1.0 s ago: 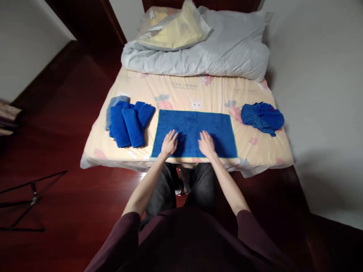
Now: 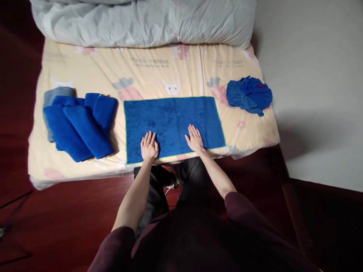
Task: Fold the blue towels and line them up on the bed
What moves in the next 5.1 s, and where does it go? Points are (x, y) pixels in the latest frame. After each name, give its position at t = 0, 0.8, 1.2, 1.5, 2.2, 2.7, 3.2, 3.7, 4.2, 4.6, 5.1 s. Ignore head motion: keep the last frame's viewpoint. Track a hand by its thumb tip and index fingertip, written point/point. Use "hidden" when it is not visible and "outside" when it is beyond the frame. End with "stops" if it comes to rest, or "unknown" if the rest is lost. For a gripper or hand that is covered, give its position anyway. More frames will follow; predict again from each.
left hand: (156, 142)/(156, 133) (186, 138)/(184, 128) (189, 134)/(188, 126) (164, 136)/(163, 128) (153, 135)/(150, 128) (182, 121)/(181, 113) (144, 110)/(140, 103) (136, 120)/(131, 112) stops
right hand: (186, 136)/(188, 127) (214, 134)/(218, 126) (214, 135)/(217, 125) (214, 134)/(217, 125) (214, 135)/(217, 125) (214, 135)/(217, 125) (214, 135)/(217, 125) (215, 134)/(217, 125) (169, 121)/(167, 111) (200, 106)/(204, 99) (207, 112)/(211, 104)

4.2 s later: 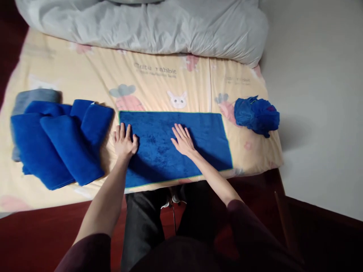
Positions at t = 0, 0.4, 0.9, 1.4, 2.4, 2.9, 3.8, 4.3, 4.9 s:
left hand: (136, 136)/(129, 125) (136, 135)/(130, 124) (136, 136)/(129, 125) (133, 163)/(126, 152) (150, 215)/(137, 205) (149, 214)/(137, 203) (167, 157)/(172, 152) (180, 121)/(183, 118) (181, 112)/(182, 112)
right hand: (173, 140)/(172, 128) (208, 123)/(212, 116) (214, 130)/(218, 121) (220, 155)/(221, 144) (198, 206)/(200, 194) (184, 185)/(184, 186) (186, 175)/(183, 175) (186, 179)/(184, 177) (186, 179)/(182, 176)

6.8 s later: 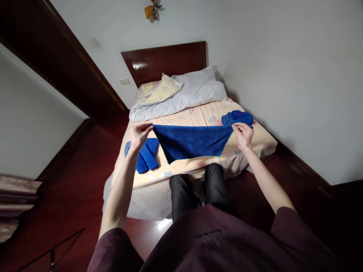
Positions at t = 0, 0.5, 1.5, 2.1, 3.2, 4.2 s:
blue towel with green trim: (194, 141) (193, 157) (184, 131) (189, 150) (190, 152) (190, 154)
left hand: (155, 126)/(152, 124) (145, 154)/(144, 150) (158, 140)/(156, 138) (173, 165)/(169, 165) (171, 166)/(168, 167) (171, 145)/(171, 145)
right hand: (232, 124)/(235, 125) (235, 138)/(238, 137) (213, 129)/(216, 129) (211, 155)/(215, 155) (209, 155)/(215, 153) (201, 136)/(204, 136)

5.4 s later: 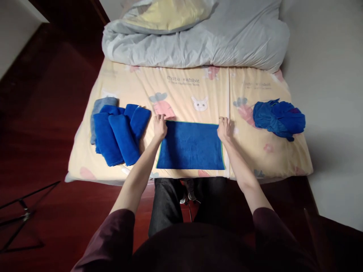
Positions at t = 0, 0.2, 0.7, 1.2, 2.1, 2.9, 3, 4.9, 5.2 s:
blue towel with green trim: (191, 145) (191, 145) (191, 145) (191, 145) (191, 145) (192, 147) (192, 146) (190, 151) (190, 153)
left hand: (167, 121)/(168, 117) (183, 135)/(182, 126) (190, 141)/(189, 132) (189, 155)/(189, 144) (156, 183)/(153, 172) (160, 166)/(158, 165) (158, 166)/(156, 165) (156, 169)/(156, 168) (156, 168)/(156, 168)
right hand: (216, 125)/(217, 120) (200, 137)/(200, 129) (195, 143)/(196, 133) (196, 154)/(198, 144) (231, 178)/(231, 170) (221, 167)/(223, 170) (221, 166)/(223, 170) unknown

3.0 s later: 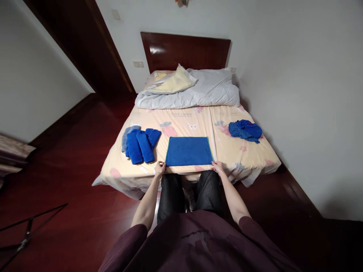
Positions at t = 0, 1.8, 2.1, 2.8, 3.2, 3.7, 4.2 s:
left hand: (166, 164)/(164, 164) (164, 165)/(164, 166) (164, 166)/(164, 166) (163, 166)/(163, 166) (163, 165)/(163, 166) (166, 165)/(167, 162) (169, 170)/(172, 164)

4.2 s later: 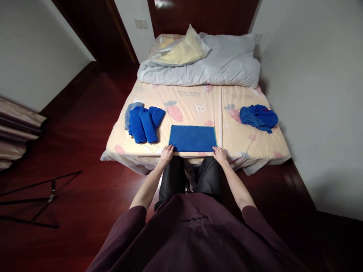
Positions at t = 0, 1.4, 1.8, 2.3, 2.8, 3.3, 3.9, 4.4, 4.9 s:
left hand: (172, 153)/(176, 147) (168, 150)/(167, 150) (167, 148)/(166, 151) (165, 147)/(165, 149) (168, 149)/(167, 150) (169, 148)/(170, 145) (173, 154)/(178, 147) (172, 152)/(177, 148) (169, 151)/(171, 147)
right hand: (214, 152)/(210, 148) (215, 150)/(216, 150) (216, 148)/(217, 151) (216, 149)/(218, 150) (215, 149)/(219, 150) (218, 150)/(218, 149) (212, 155)/(209, 149) (215, 153)/(211, 148) (213, 152)/(213, 150)

